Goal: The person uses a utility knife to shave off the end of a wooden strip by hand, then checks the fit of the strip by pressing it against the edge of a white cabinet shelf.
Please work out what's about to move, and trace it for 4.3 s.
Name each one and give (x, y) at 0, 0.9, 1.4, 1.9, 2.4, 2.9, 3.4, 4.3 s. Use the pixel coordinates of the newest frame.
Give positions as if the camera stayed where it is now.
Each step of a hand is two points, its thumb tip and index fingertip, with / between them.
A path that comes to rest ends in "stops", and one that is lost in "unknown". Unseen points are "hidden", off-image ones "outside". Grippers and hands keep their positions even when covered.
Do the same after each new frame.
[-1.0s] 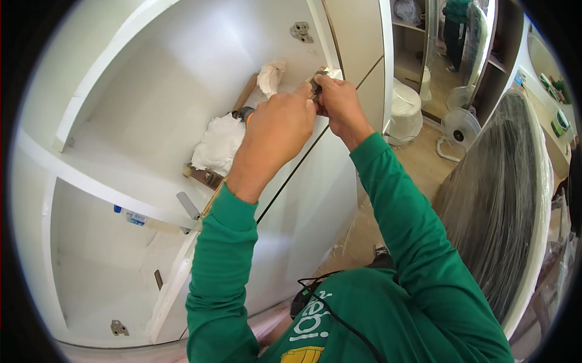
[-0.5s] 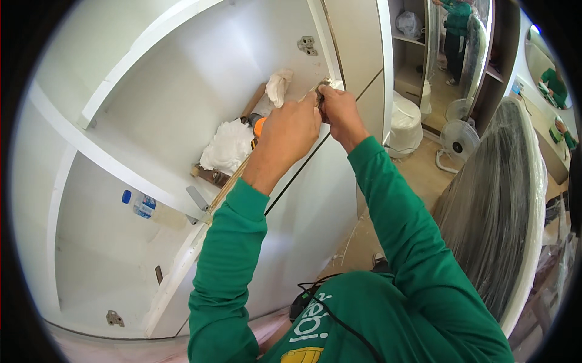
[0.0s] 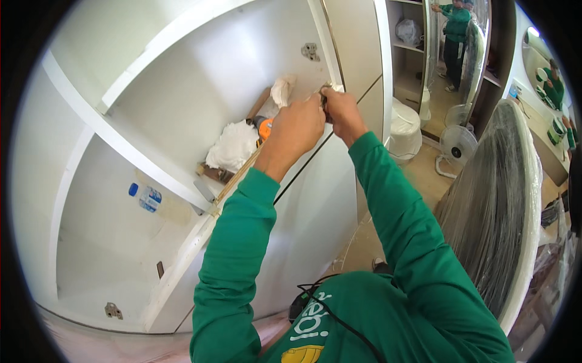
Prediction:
wooden-handled utility knife: (324, 100) (317, 97) (395, 142) (411, 146) (419, 146) (420, 142) (421, 142) (413, 146)
left hand: (318, 107)/(314, 107) (312, 106)/(308, 93) (325, 96)/(309, 84) (324, 89)/(315, 91) (370, 128)/(364, 111) (358, 115)/(340, 88) (330, 110)/(319, 89) (282, 129)/(273, 131)
right hand: (324, 89)/(319, 95) (320, 88)/(318, 96) (397, 115)/(387, 121) (410, 121)/(403, 129) (420, 124)/(413, 131) (421, 119)/(413, 125) (423, 118)/(416, 123) (414, 121)/(406, 129)

